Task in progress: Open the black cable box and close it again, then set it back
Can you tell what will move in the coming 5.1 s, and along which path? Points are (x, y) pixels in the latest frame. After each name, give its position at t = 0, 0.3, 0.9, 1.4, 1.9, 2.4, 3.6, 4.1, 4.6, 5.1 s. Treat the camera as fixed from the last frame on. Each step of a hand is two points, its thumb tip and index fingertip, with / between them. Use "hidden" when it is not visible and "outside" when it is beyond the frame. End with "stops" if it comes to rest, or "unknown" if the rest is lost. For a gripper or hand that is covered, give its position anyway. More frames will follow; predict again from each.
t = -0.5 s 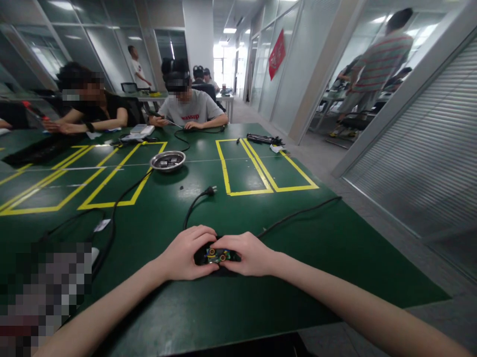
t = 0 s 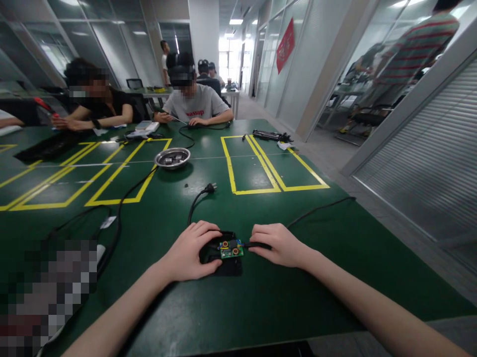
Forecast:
black cable box with circuit board and power cord: (230, 250) (225, 247) (226, 240) (224, 241) (225, 242) (224, 241) (224, 249) (224, 250) (226, 249) (226, 243)
left hand: (215, 260)/(223, 238) (217, 258)/(226, 232) (217, 247)/(221, 235) (216, 261)/(225, 231) (220, 252)/(220, 235) (208, 239)/(207, 236) (204, 252)/(203, 255) (205, 253)/(204, 256) (208, 252)/(208, 255) (208, 243)/(212, 249)
right hand: (250, 248)/(252, 248) (242, 245)/(249, 249) (242, 240)/(248, 244) (241, 241)/(246, 243) (241, 242)/(248, 245) (241, 239)/(248, 242) (240, 247)/(250, 251) (240, 247)/(244, 247) (243, 249)/(239, 249) (242, 243)/(237, 241)

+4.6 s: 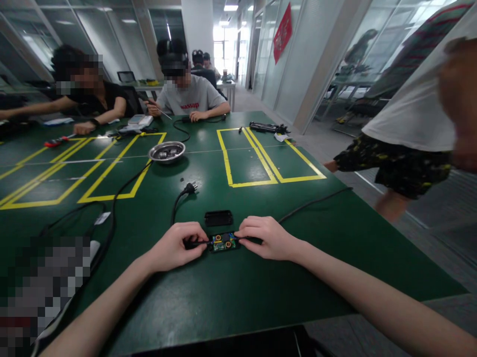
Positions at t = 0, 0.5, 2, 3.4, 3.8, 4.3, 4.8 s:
black plastic box lid: (219, 218) (219, 218) (223, 219) (224, 227) (224, 231) (223, 232) (220, 234)
left hand: (205, 245)/(205, 248) (204, 236)/(209, 242) (210, 245)/(213, 230) (212, 241)/(219, 226) (213, 242)/(217, 231) (218, 243)/(218, 235) (219, 244)/(218, 237)
right hand: (240, 241)/(237, 241) (239, 236)/(234, 233) (241, 230)/(231, 225) (243, 236)/(231, 233) (243, 237)/(240, 240) (239, 240)/(245, 239) (239, 241)/(225, 231)

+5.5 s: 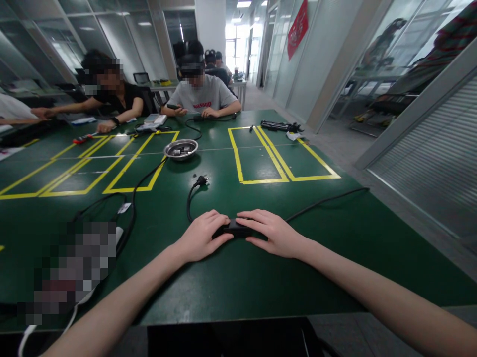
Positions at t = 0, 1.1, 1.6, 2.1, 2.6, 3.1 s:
black cable box with circuit board and power cord: (235, 231) (231, 232) (238, 232) (239, 233) (235, 230) (320, 170)
black plastic box lid: (234, 226) (230, 227) (238, 228) (239, 229) (235, 226) (319, 166)
left hand: (232, 235)/(229, 230) (236, 235)/(235, 228) (236, 236)/(236, 226) (238, 238)/(237, 226) (235, 235)/(238, 218) (228, 233)/(234, 223)
right hand: (247, 238)/(234, 224) (252, 235)/(237, 231) (245, 237)/(240, 224) (246, 238)/(239, 226) (248, 236)/(233, 225) (308, 172)/(315, 159)

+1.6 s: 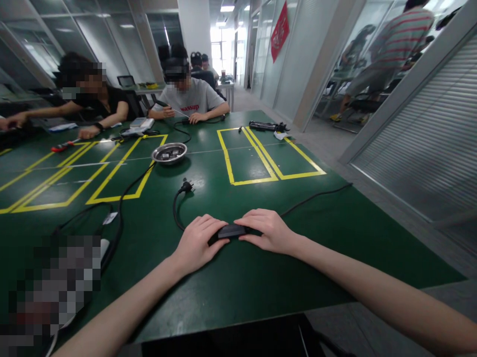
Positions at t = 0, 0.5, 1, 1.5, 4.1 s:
black cable box with circuit board and power cord: (232, 234) (233, 235) (228, 233) (307, 167) hidden
black plastic box lid: (232, 230) (233, 231) (228, 229) (306, 163) hidden
right hand: (239, 238)/(234, 226) (240, 240)/(232, 228) (242, 238)/(226, 227) (296, 170)/(302, 157) unknown

